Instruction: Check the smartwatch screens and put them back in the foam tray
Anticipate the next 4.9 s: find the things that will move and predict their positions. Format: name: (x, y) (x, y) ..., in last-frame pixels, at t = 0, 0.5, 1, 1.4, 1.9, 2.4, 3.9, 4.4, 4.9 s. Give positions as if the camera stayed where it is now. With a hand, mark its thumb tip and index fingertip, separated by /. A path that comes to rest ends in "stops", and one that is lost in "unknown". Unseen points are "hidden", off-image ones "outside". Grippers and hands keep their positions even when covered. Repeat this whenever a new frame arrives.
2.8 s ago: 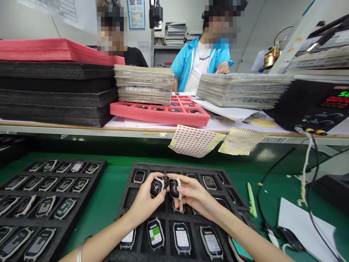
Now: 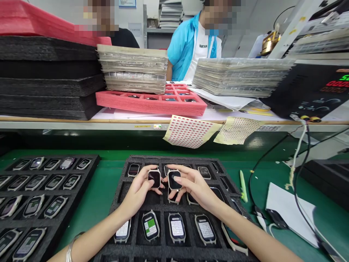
smartwatch with silver case: (174, 180) (170, 182) (171, 183) (170, 185) (170, 185) (170, 186) (173, 180) stops
left hand: (155, 179)/(158, 167) (155, 183)/(157, 172) (157, 184)/(158, 172) (158, 187)/(161, 175) (157, 186)/(159, 174) (158, 186)/(161, 175) (155, 181)/(157, 168) (152, 181)/(156, 166) (153, 185)/(154, 163)
right hand: (175, 177)/(167, 165) (172, 185)/(163, 169) (172, 184)/(163, 169) (171, 187)/(162, 170) (170, 188)/(161, 173) (169, 189)/(161, 174) (175, 177)/(166, 170) (176, 180)/(168, 162) (173, 186)/(168, 162)

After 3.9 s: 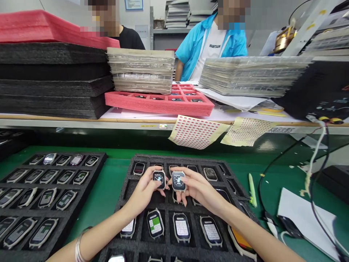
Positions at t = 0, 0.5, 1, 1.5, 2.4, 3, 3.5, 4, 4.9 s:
smartwatch with silver case: (159, 179) (158, 178) (159, 179) (139, 177) (149, 183) (154, 182) (149, 184) (151, 184) (152, 188)
smartwatch with silver case: (178, 180) (181, 180) (181, 180) (159, 186) (158, 195) (158, 195) (158, 195) (158, 195) hidden
smartwatch with silver case: (178, 197) (178, 197) (178, 197) (178, 197) (178, 197) (176, 195) (176, 184) (177, 187) (175, 187)
left hand: (160, 180)/(162, 168) (157, 180)/(161, 166) (158, 184)/(159, 163) (142, 177)/(143, 162) (158, 187)/(154, 168) (162, 184)/(160, 167) (158, 184)/(157, 168) (161, 184)/(158, 171) (159, 192)/(163, 178)
right hand: (181, 178)/(172, 170) (182, 180)/(174, 162) (179, 186)/(173, 162) (161, 197)/(153, 178) (184, 194)/(187, 192) (175, 197)/(174, 188) (175, 174)/(170, 172) (180, 187)/(169, 171) (178, 187)/(168, 173)

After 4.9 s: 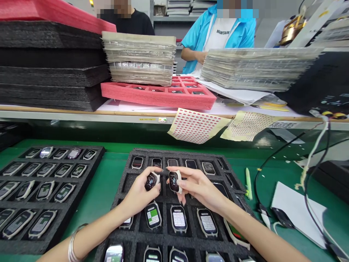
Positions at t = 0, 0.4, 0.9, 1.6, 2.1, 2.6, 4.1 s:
smartwatch with silver case: (151, 181) (152, 182) (153, 182) (154, 178) (157, 177) (158, 178) (134, 180)
smartwatch with silver case: (174, 181) (175, 183) (176, 182) (175, 179) (177, 177) (179, 179) (177, 189)
smartwatch with silver case: (194, 192) (194, 192) (194, 192) (194, 192) (194, 192) hidden (204, 181)
left hand: (158, 185)/(162, 172) (158, 185)/(163, 172) (160, 184)/(163, 171) (161, 183)/(159, 163) (155, 180)/(161, 164) (156, 181)/(162, 166) (140, 187)/(141, 170)
right hand: (177, 181)/(167, 167) (176, 182)/(167, 167) (177, 183)/(167, 167) (180, 179)/(169, 168) (180, 176)/(171, 162) (177, 178)/(171, 165) (203, 180)/(201, 177)

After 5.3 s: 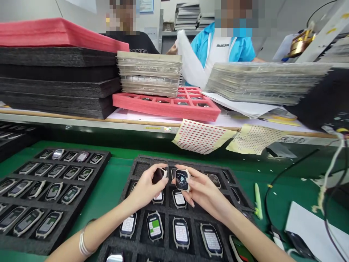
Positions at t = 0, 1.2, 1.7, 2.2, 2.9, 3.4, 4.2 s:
smartwatch with silver case: (182, 180) (184, 184) (186, 185) (194, 192) (188, 181) (187, 181) (201, 204)
smartwatch with silver case: (159, 176) (161, 182) (159, 184) (155, 186) (166, 179) (166, 180) (166, 185)
left hand: (168, 177)/(168, 166) (166, 184)/(167, 165) (166, 184)/(165, 169) (166, 188)/(160, 172) (163, 177)/(167, 167) (165, 179)/(169, 169) (169, 185)/(170, 173)
right hand: (187, 178)/(176, 165) (187, 184)/(176, 169) (190, 187)/(177, 171) (196, 198)/(179, 176) (189, 179)/(181, 169) (189, 181)/(181, 165) (207, 212)/(200, 189)

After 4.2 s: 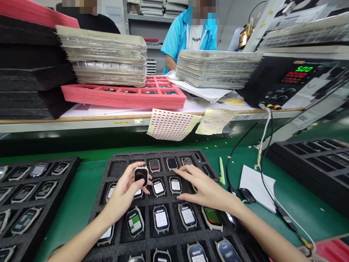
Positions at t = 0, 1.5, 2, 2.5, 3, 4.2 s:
smartwatch with silver case: (195, 186) (160, 174) (160, 175) (160, 176) (160, 176) (163, 171)
smartwatch with silver case: (141, 177) (136, 181) (136, 183) (136, 182) (134, 181) (141, 175)
left hand: (144, 176)/(145, 164) (145, 181)/(144, 164) (143, 184)/(145, 168) (143, 183)/(144, 167) (142, 181)/(142, 166) (141, 179)/(144, 162)
right hand: (182, 191)/(175, 172) (166, 172)/(153, 161) (165, 175)/(154, 164) (164, 177)/(153, 165) (164, 176)/(153, 164) (164, 172)/(157, 154)

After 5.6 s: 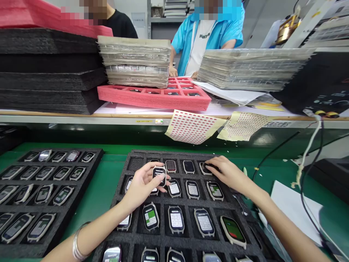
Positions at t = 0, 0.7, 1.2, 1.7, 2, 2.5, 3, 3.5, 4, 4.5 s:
smartwatch with silver case: (159, 176) (138, 159) (134, 162) stops
smartwatch with silver case: (206, 168) (209, 161) (199, 161) (189, 160) (183, 160) (182, 163) (185, 166) stops
smartwatch with silver case: (155, 163) (155, 163) (154, 158) (152, 152) (156, 157) (158, 163) stops
left hand: (165, 173)/(164, 165) (142, 163)/(139, 153) (163, 159)/(154, 153) (157, 142)/(163, 145) (167, 159)/(165, 152) (165, 166)/(166, 154) (164, 169)/(167, 158) (165, 169)/(167, 158) stops
right hand: (207, 167)/(204, 166) (204, 154)/(199, 153) unknown

